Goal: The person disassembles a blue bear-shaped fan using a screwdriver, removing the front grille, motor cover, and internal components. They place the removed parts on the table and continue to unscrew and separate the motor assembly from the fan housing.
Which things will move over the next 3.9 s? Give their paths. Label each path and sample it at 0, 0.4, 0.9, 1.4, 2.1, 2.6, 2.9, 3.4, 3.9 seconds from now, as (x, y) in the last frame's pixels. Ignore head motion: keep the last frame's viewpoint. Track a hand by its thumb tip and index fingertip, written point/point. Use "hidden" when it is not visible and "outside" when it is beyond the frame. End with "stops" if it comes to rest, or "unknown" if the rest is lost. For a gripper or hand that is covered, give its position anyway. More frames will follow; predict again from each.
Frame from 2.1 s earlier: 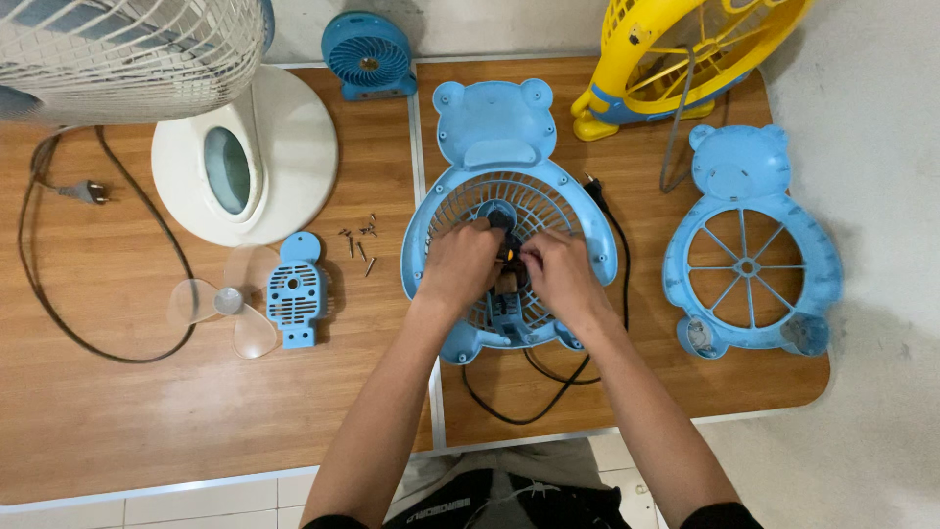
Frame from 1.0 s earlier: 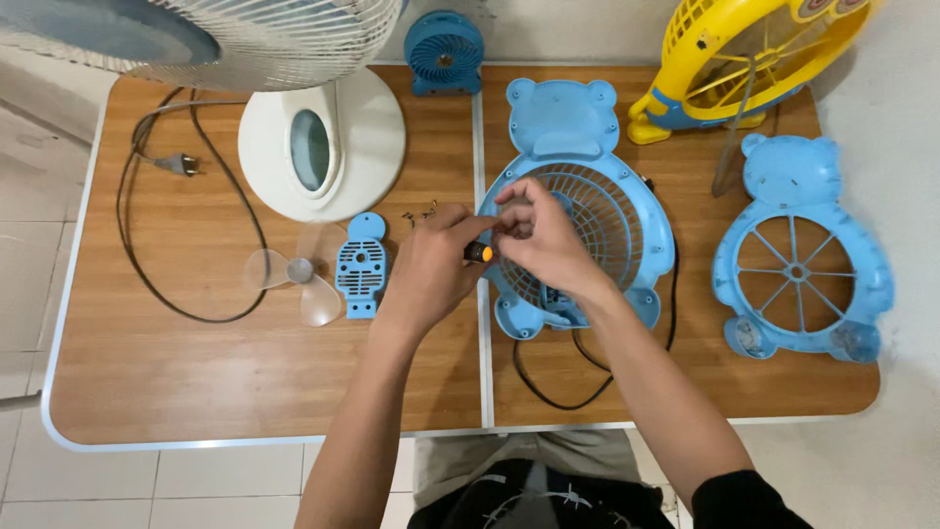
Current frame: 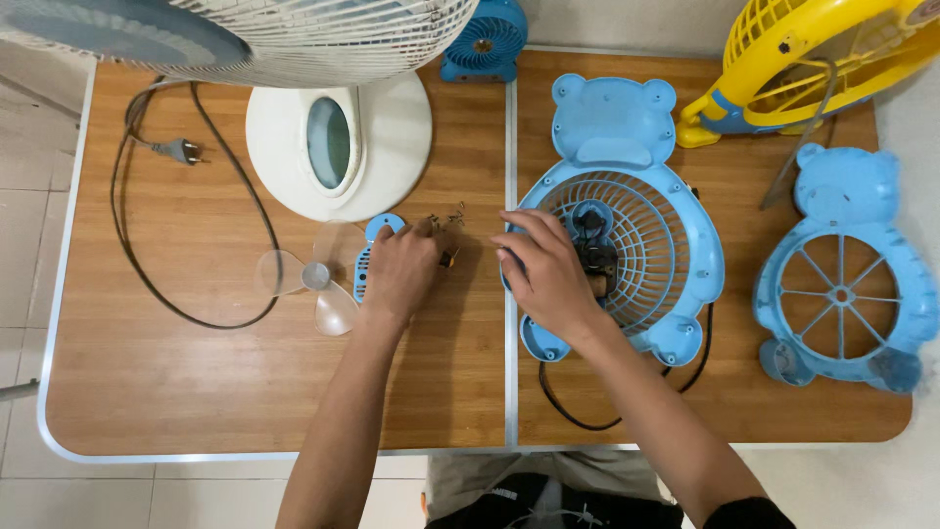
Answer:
orange and black screwdriver: (445, 259) (496, 257) (602, 270) (594, 272) (603, 260) (554, 258) (463, 278) hidden hidden
black motor bracket: (598, 256) (604, 257) (610, 258) (611, 256) (626, 244) (583, 238) (486, 259) (440, 285) (445, 281)
left hand: (432, 250)/(445, 247) (499, 264)/(504, 228) (578, 260)/(586, 251) (577, 256)/(578, 256) (609, 268)/(602, 239) (577, 260)/(576, 223) (471, 282)/(472, 249) (425, 280)/(432, 274) (430, 281)/(436, 259)
right hand: (500, 254)/(498, 239) (592, 240)/(582, 221) (626, 272)/(621, 249) (626, 266)/(624, 252) (640, 254)/(642, 237) (594, 249)/(596, 230) (503, 270)/(499, 247) (475, 302)/(465, 274) (476, 300)/(466, 282)

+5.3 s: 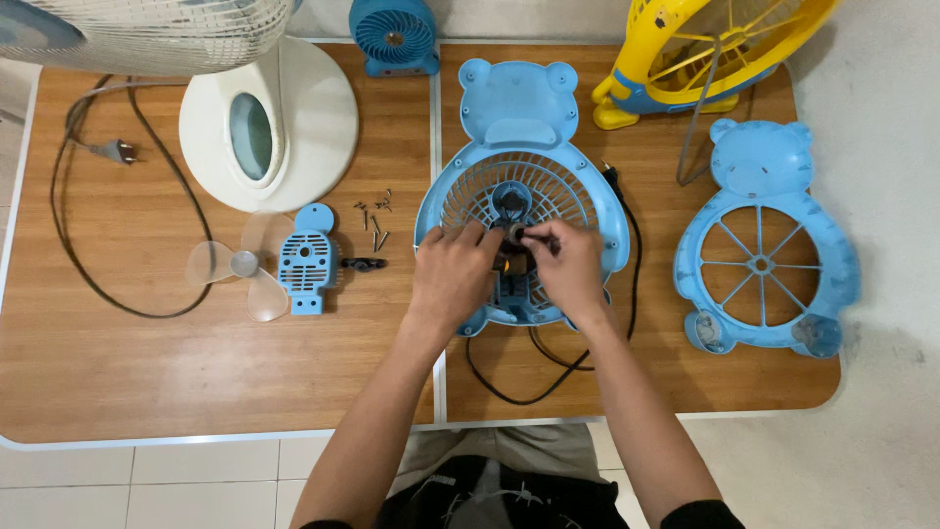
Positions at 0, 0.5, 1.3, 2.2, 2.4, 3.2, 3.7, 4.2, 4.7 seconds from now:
orange and black screwdriver: (504, 264) (470, 255) (300, 257) (302, 262) (300, 264) (454, 257) hidden hidden hidden
blue bear-shaped fan housing with motor: (520, 207) (520, 207) (520, 207) (520, 207) (520, 207) (520, 207) (530, 215) (527, 228) (530, 237)
silver motor rotor: (519, 235) (477, 233) (317, 242) (321, 250) (313, 253) stops
left hand: (483, 256)/(497, 236) (465, 260)/(462, 219) (320, 259)/(300, 230) (312, 271)/(295, 240) (311, 272)/(295, 241) (455, 271)/(452, 229) (496, 263)/(496, 252) (494, 278)/(495, 262) (509, 283)/(509, 270)
right hand: (529, 241)/(528, 235) (475, 238)/(480, 226) (326, 260)/(305, 237) (336, 275)/(326, 258) (332, 278)/(321, 256) (514, 244)/(504, 214) (534, 292)/(533, 229) (531, 300)/(529, 239) (532, 297)/(532, 243)

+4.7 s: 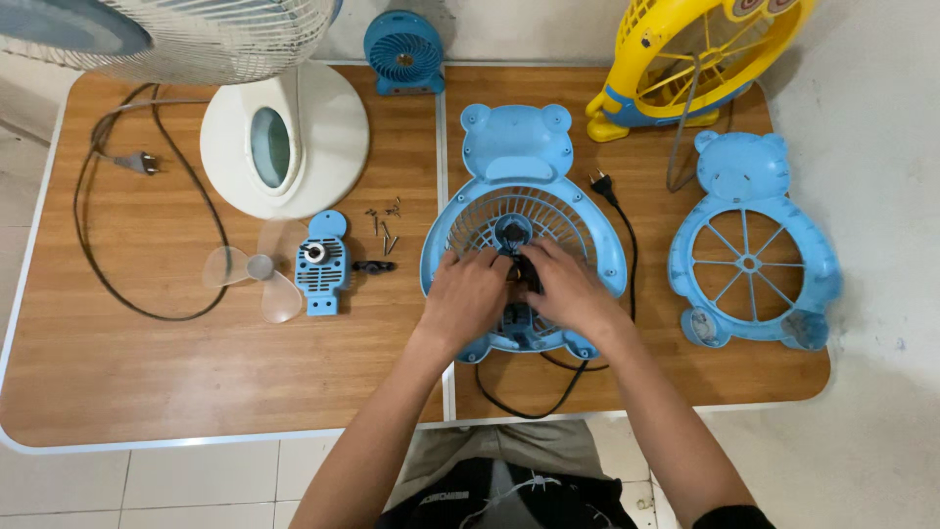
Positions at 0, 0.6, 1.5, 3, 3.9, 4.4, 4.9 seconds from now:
orange and black screwdriver: hidden (505, 219) (495, 214) (515, 208) (508, 197) (503, 203) (515, 205)
left hand: (501, 283)/(501, 271) (514, 235)/(512, 202) (505, 223)/(500, 203) (507, 218)/(516, 186) (507, 208)/(507, 185) (504, 215)/(505, 189) (506, 215)/(516, 193)
right hand: (524, 297)/(524, 245) (521, 252)/(515, 221) (523, 244)/(516, 220) (514, 232)/(512, 209) (532, 244)/(517, 221) (513, 231)/(508, 201) (510, 227)/(505, 209)

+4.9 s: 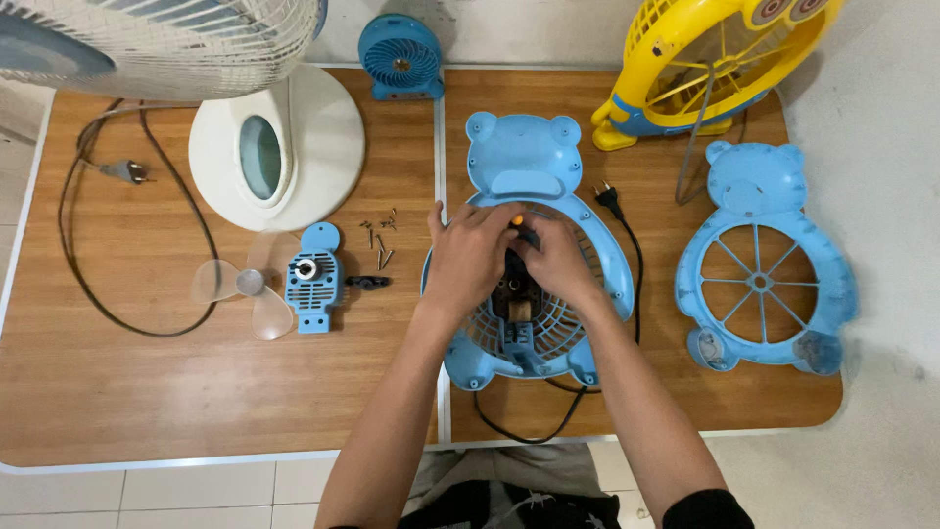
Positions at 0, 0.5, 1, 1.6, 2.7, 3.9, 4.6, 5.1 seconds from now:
orange and black screwdriver: (519, 222) (519, 224) (519, 223) (517, 223) (511, 224) (452, 231) (466, 239) (505, 261)
blue bear-shaped fan housing with motor: (526, 254) (527, 254) (528, 253) (528, 252) (528, 252) (517, 263) (525, 241) (522, 228)
left hand: (509, 233)/(520, 210) (507, 235)/(520, 213) (505, 234)/(521, 210) (501, 236)/(522, 210) (520, 230)/(511, 216) (450, 252)/(454, 209) (459, 248)/(462, 234) (501, 275)/(497, 250)
right hand: (513, 242)/(508, 223) (513, 243)/(507, 221) (514, 239)/(509, 222) (513, 239)/(509, 220) (514, 239)/(510, 215) (559, 267)/(554, 245) (573, 277)/(571, 242) (544, 284)/(537, 253)

